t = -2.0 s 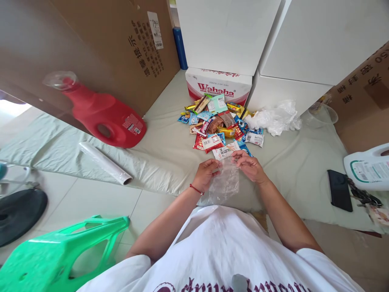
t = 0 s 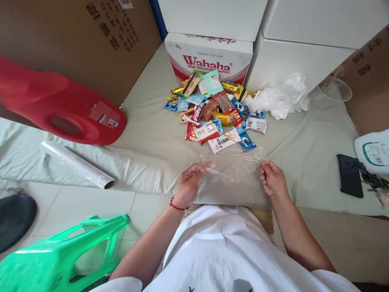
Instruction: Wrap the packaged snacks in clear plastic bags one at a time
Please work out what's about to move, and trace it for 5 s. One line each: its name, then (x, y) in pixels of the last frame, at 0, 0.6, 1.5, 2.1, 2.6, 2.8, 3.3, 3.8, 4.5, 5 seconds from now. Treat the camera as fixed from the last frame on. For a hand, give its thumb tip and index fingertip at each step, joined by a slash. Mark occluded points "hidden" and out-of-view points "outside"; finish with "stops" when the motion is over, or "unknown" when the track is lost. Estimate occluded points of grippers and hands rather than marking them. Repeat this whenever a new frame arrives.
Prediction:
clear plastic wrap sheet: (232, 177) (231, 178) (219, 172) (224, 177) stops
long white snack packet: (224, 141) (224, 141) (224, 141) (224, 142) (223, 157) (217, 175) (219, 171) stops
red and white snack packet with barcode: (207, 131) (207, 131) (207, 131) (207, 131) (207, 131) (207, 131) (207, 131) (223, 135) (218, 172) (218, 172)
left hand: (207, 169)/(207, 174) (200, 181)/(192, 182) (205, 175)/(208, 166) (205, 166)/(204, 153) (200, 163)/(203, 153) (201, 164)/(203, 153) (198, 164)/(201, 152) (199, 164)/(201, 152) (184, 202)/(194, 201) (186, 192)/(190, 186)
right hand: (259, 161)/(261, 165) (243, 152)/(242, 148) (226, 196)/(219, 179) (230, 137)/(228, 134) (236, 162)/(230, 158) (222, 194)/(215, 177) (222, 159)/(214, 156) (223, 145)/(217, 126) (253, 211)/(240, 210) (253, 187)/(249, 191)

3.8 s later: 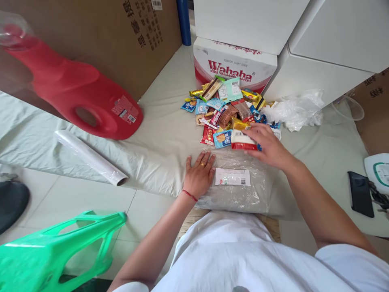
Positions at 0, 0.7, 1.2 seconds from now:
red and white snack packet with barcode: (244, 141) (233, 178) (233, 178)
left hand: (214, 168)/(216, 156) (197, 206)/(207, 206) (200, 196)/(202, 190)
right hand: (242, 152)/(239, 132) (266, 221)/(253, 219) (270, 197)/(264, 200)

